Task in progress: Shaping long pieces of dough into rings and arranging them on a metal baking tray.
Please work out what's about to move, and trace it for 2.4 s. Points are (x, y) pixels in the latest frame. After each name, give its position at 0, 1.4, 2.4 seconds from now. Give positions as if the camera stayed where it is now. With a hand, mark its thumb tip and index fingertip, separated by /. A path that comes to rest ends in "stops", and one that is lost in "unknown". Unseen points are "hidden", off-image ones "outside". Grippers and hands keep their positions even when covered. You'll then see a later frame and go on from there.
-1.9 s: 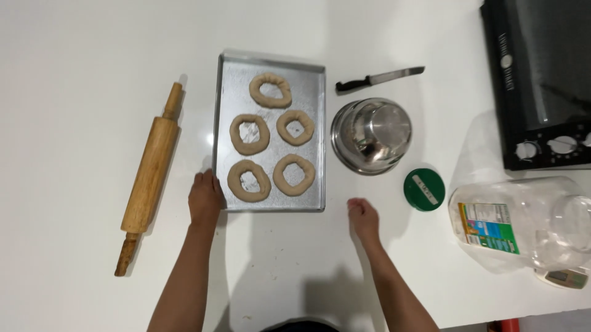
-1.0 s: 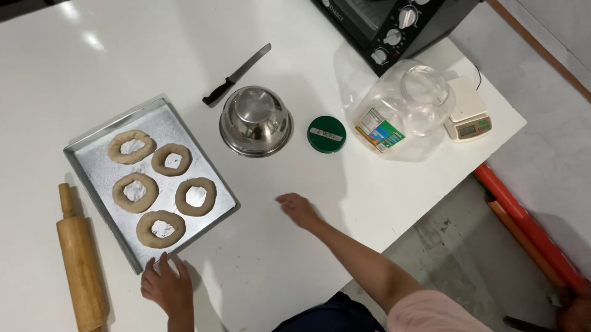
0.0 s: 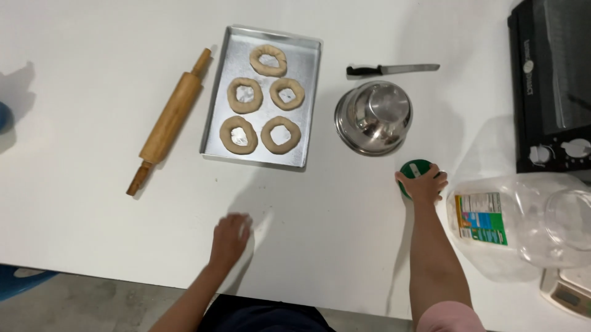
green round lid: (418, 178) (582, 223) hidden
steel mixing bowl: (374, 117) (374, 117) (386, 129)
left hand: (247, 228)/(247, 219) (281, 135)/(274, 141) (369, 90)/(360, 101)
right hand: (395, 176)/(435, 166) (414, 147)/(419, 142) (418, 160)/(412, 160)

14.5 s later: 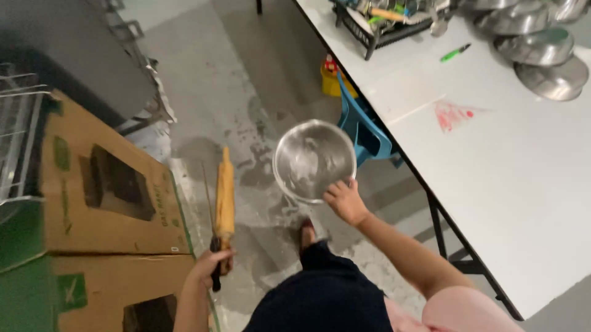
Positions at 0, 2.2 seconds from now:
black-handled knife: (211, 224) (218, 6)
steel mixing bowl: (314, 161) (305, 66)
wooden rolling pin: (225, 205) (235, 6)
left hand: (230, 259)/(228, 263) (229, 41)/(226, 45)
right hand: (331, 199)/(327, 196) (310, 73)/(311, 72)

